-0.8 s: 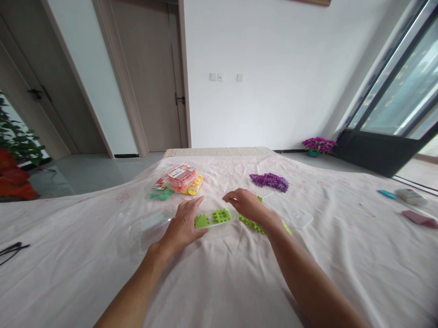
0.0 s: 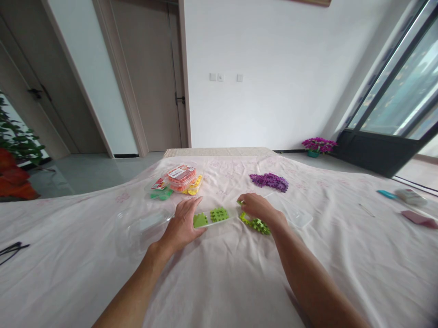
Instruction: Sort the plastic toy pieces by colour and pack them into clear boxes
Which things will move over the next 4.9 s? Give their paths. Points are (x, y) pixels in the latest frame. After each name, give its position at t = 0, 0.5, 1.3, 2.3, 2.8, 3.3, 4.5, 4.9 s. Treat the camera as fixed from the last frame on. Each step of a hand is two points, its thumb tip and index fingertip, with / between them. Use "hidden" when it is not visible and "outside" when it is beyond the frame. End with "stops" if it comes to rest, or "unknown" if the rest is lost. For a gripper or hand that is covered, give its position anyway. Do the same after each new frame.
green lattice toy piece: (242, 203) (221, 204) (204, 221) stops
green ring toy piece: hidden hidden (252, 208) (251, 205) (235, 198) (223, 213) stops
lime square frame toy piece: (245, 218) (245, 218) (245, 218) (245, 218) (245, 218) hidden (244, 216) (245, 205)
right hand: (247, 207)/(239, 204) (226, 200)/(221, 197) (212, 220)/(204, 218) (257, 207)/(252, 203) (238, 194)/(233, 191) (227, 209)/(221, 207) (249, 223)/(244, 212) (250, 202)/(244, 201)

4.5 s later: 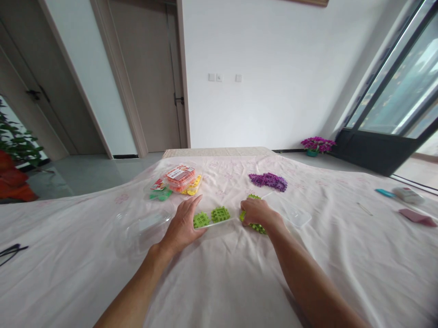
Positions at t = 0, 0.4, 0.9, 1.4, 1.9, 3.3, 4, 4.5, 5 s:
lime square frame toy piece: (243, 216) (244, 204) (214, 204) (207, 211) (208, 211) (205, 208) stops
right hand: (248, 222)/(243, 212) (249, 202)/(243, 201) (219, 201)/(217, 199) (219, 207)/(212, 203) (217, 208)/(215, 211) (237, 193)/(231, 191) (250, 212)/(250, 202) (254, 206)/(250, 208) unknown

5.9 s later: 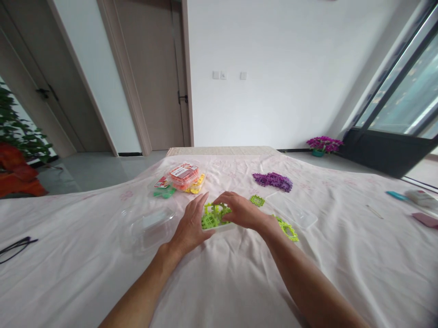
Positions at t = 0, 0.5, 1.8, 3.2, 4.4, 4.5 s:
green round toy piece: (257, 200) hidden (249, 205) (225, 211) stops
right hand: (225, 217)/(213, 205) (233, 204)/(226, 198) (251, 206)/(248, 198) (235, 208)/(227, 205) (245, 207)/(248, 198) (242, 206)/(243, 197)

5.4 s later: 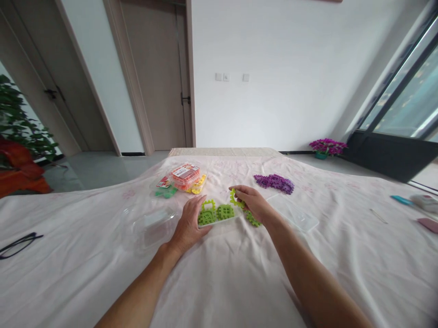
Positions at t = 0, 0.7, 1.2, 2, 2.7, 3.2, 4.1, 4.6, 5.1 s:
lime frame toy piece: (236, 198) (216, 213) (221, 212) (225, 210) hidden hidden hidden hidden hidden
green toothed toy piece: hidden hidden hidden (260, 211) (214, 214) (212, 215) (210, 217) hidden hidden
green ring toy piece: hidden hidden hidden hidden hidden hidden hidden (258, 201) (251, 193)
left hand: (210, 224)/(207, 197) (211, 224)/(205, 196) (210, 224)/(207, 197) (209, 223)/(207, 198) (216, 228)/(209, 196) (215, 228)/(210, 198) (212, 226)/(213, 215) stops
right hand: (234, 192)/(230, 191) (221, 215)/(214, 216) (226, 209)/(221, 210) (263, 218)/(259, 207) (219, 219)/(211, 204) (219, 216)/(213, 205) (249, 211)/(243, 202) (260, 204)/(258, 197) (252, 202)/(250, 191)

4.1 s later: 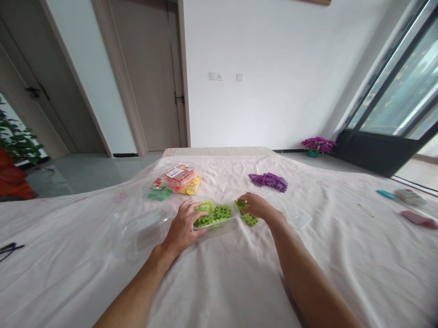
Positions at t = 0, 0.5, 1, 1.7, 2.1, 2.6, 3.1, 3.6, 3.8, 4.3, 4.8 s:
green ring toy piece: hidden (252, 200) (246, 193) (222, 212) (223, 211) (223, 211) hidden hidden hidden hidden hidden
green lattice toy piece: (250, 220) (250, 220) (250, 220) (250, 220) (250, 220) (248, 215) (223, 202) (205, 218) stops
left hand: (207, 227)/(208, 215) (206, 227)/(209, 215) (206, 227)/(208, 215) (206, 228)/(208, 215) (206, 227)/(208, 212) (206, 226)/(203, 199) (208, 228)/(199, 196) (212, 230)/(202, 198) (210, 229)/(203, 200) (206, 225)/(199, 198) (206, 226)/(200, 198)
right hand: (244, 210)/(238, 202) (255, 203)/(252, 196) (247, 201)/(245, 190) (231, 212)/(221, 207) (245, 206)/(242, 199) (253, 225)/(247, 207) (228, 210)/(218, 193) (212, 221)/(201, 212) (218, 209)/(211, 202) (244, 219)/(236, 204) (249, 203)/(242, 198)

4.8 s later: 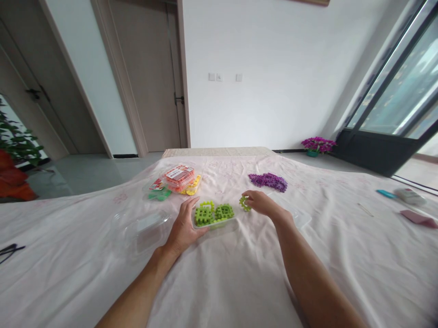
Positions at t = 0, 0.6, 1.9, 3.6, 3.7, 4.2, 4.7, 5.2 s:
clear plastic lid: (292, 211) (292, 211) (292, 211) (219, 214) (220, 215) (220, 215) (218, 214) (217, 213)
green toothed toy piece: (245, 203) (243, 204) (225, 209) hidden hidden hidden hidden hidden
right hand: (249, 203)/(241, 198) (244, 208)/(244, 201) (269, 207)/(269, 193) (226, 223)/(215, 197) (225, 209)/(221, 197) (231, 197)/(234, 202) (236, 205)/(239, 208) (247, 210)/(244, 211)

